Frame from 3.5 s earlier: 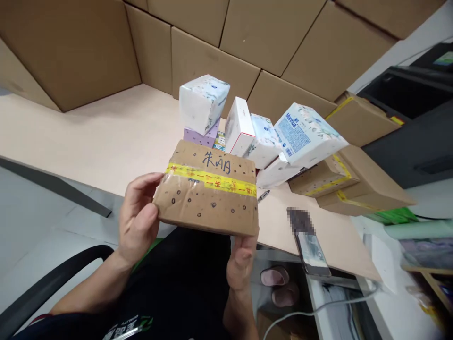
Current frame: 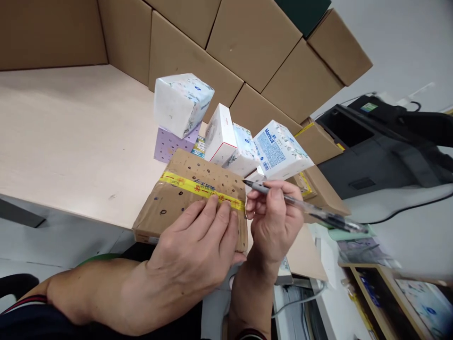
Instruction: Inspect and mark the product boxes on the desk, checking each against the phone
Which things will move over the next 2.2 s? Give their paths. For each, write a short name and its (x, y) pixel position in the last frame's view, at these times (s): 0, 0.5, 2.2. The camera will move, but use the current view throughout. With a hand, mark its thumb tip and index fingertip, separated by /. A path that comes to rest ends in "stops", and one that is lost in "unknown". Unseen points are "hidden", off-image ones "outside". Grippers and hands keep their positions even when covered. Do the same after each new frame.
clear and black pen: (304, 206) (281, 187) hidden
right hand: (272, 186)/(266, 186) (247, 176)/(242, 183) (239, 211)/(239, 205)

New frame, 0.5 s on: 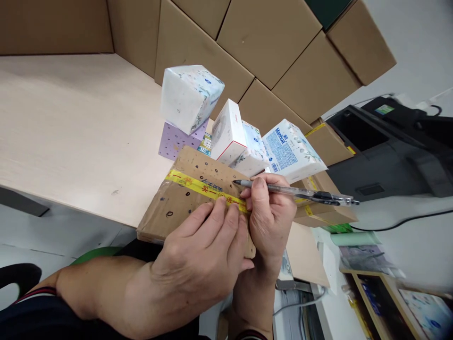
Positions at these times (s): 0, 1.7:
right hand: (259, 178)/(252, 185) (243, 212)/(243, 205)

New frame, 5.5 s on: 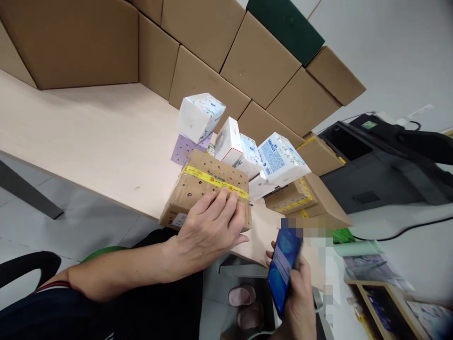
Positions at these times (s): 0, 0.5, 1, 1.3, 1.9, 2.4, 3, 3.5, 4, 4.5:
dotted brown cardboard box with yellow tape: (205, 185) (189, 184) (124, 149) (125, 120) (139, 102) stops
floral Manhua tissue pack: (201, 116) (201, 116) (201, 116) (201, 116) (201, 116) (149, 129) (220, 204) (226, 207) (222, 210) (224, 212)
smartphone in clear case: (285, 267) (270, 241) (270, 242) (269, 242) (280, 253) stops
left hand: (249, 230)/(241, 204) (223, 224)/(223, 208) (114, 189)/(117, 147) (121, 131)/(109, 99) (207, 135)/(197, 105) (152, 186)/(113, 134) (196, 218)/(206, 186) (205, 217)/(207, 187) (196, 207)/(201, 187) (201, 211)/(205, 187)
right hand: (283, 259)/(280, 247) (266, 248)/(273, 241) (268, 249)/(275, 240) (262, 247)/(265, 238) (246, 237)/(244, 232) (245, 236)/(242, 232) (246, 221)/(237, 212) (251, 231)/(241, 216) (250, 234)/(239, 225) (244, 232)/(247, 221)

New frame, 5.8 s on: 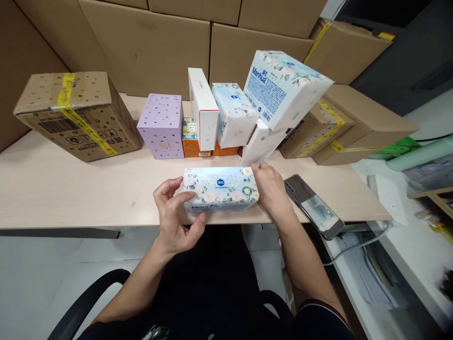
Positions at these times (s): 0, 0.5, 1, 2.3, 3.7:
clear and black pen: (260, 169) (285, 165) (293, 172) (266, 165) hidden
smartphone in clear case: (314, 206) (314, 206) (314, 206) (314, 206) (296, 196)
left hand: (202, 212)/(195, 195) (219, 227)/(227, 222) (238, 201)/(235, 186) (243, 203)/(236, 186) (231, 202)/(236, 197)
right hand: (256, 178)/(251, 174) (275, 165)/(282, 168) (263, 164)/(264, 163) (235, 166)/(233, 176) (285, 194)/(300, 183)

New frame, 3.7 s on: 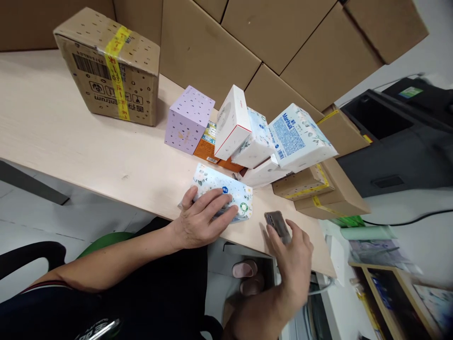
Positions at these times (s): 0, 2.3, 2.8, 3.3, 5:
floral Manhua tissue pack: (223, 192) (223, 192) (223, 192) (223, 192) outside
smartphone in clear case: (279, 230) hidden hidden (295, 249) (288, 247)
left hand: (227, 213)/(234, 210) (213, 214)/(224, 204) (220, 220)/(231, 209) (224, 214)/(236, 209) (106, 19)/outside

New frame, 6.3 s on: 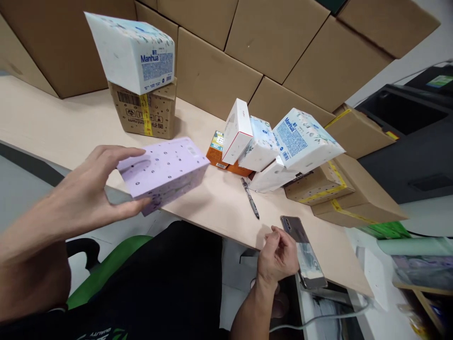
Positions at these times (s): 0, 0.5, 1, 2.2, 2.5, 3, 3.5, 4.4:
purple dotted tea box: (164, 173) (218, 193) (223, 193) (226, 189) (225, 189) (212, 179) (232, 182) (223, 201)
left hand: (151, 199)/(146, 150) (198, 214)/(193, 155) unknown
right hand: (272, 231)/(272, 227) (251, 221)/(246, 196) (260, 238)/(254, 202) (249, 224)/(259, 207) (248, 225)/(259, 204) (238, 229)/(255, 198) (235, 224)/(238, 200) (252, 219)/(242, 207)

